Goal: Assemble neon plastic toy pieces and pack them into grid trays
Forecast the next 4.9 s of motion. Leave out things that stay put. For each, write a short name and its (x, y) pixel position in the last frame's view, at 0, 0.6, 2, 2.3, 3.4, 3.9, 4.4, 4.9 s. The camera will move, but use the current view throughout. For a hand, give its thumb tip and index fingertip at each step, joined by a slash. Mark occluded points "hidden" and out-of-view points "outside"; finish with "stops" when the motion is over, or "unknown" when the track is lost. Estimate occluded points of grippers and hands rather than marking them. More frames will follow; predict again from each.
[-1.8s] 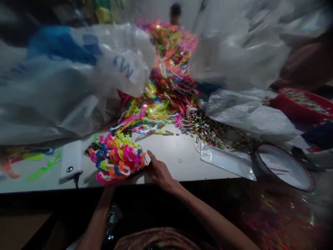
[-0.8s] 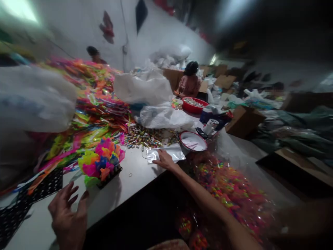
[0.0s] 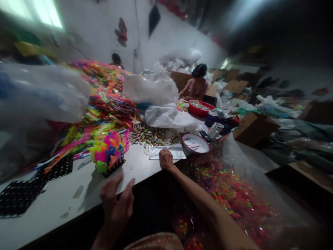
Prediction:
clear plastic bag: (168, 152) (166, 152) (161, 165) (159, 165) (152, 179) (161, 152) (157, 155) (120, 159)
left hand: (128, 188)/(133, 180) (151, 179)/(159, 170) (157, 163)/(157, 164) (159, 161)/(155, 169) (148, 150)/(149, 151) (155, 133)/(154, 133) (149, 143)/(148, 140) (135, 121)/(137, 132)
right hand: (161, 154)/(160, 155) (166, 125)/(165, 127) (162, 140)/(165, 144) (160, 143)/(161, 148) (166, 149)/(164, 143) (166, 136)/(168, 132) (164, 132)/(164, 135) (143, 129)/(143, 129)

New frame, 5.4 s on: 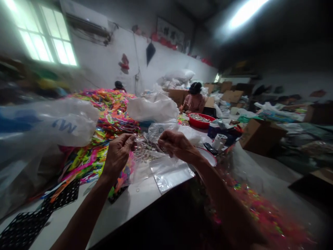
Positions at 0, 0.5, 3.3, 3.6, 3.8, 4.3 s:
black grid tray filled with neon toys: (120, 181) (120, 181) (120, 181) (120, 181) (120, 181) (105, 185)
clear plastic bag: (143, 174) (170, 199) (112, 141) (111, 141) (106, 151) (108, 158)
left hand: (135, 136)/(138, 140) (143, 159)/(145, 154) (93, 160)/(91, 161) (98, 166)/(95, 167) (100, 176)/(98, 179) (98, 186)/(99, 181)
right hand: (159, 141)/(162, 143) (166, 150)/(169, 152) (131, 150)/(133, 152) (128, 157)/(130, 157) (129, 163)/(129, 168) (126, 175)/(126, 180)

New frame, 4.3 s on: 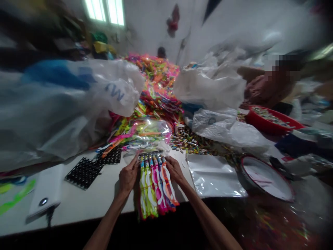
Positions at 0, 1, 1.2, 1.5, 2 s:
black grid tray filled with neon toys: (156, 185) outside outside outside outside
clear plastic bag: (148, 138) (148, 183) (150, 182) (149, 177) (145, 189)
left hand: (137, 162)/(137, 156) (134, 229)/(136, 211) (138, 228)/(138, 212) (136, 224)/(137, 211) unknown
right hand: (164, 163)/(163, 167) (177, 222)/(172, 226) (177, 219)/(176, 225) (173, 210)/(172, 213) (173, 213)/(173, 216)

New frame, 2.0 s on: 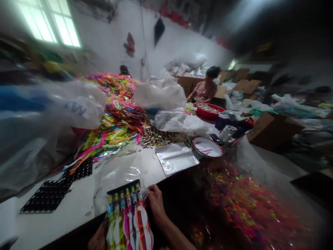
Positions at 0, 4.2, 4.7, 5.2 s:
black grid tray filled with neon toys: (129, 219) (139, 145) stops
clear plastic bag: (119, 182) (133, 144) stops
small white paper slip: hidden hidden (202, 144) (161, 109)

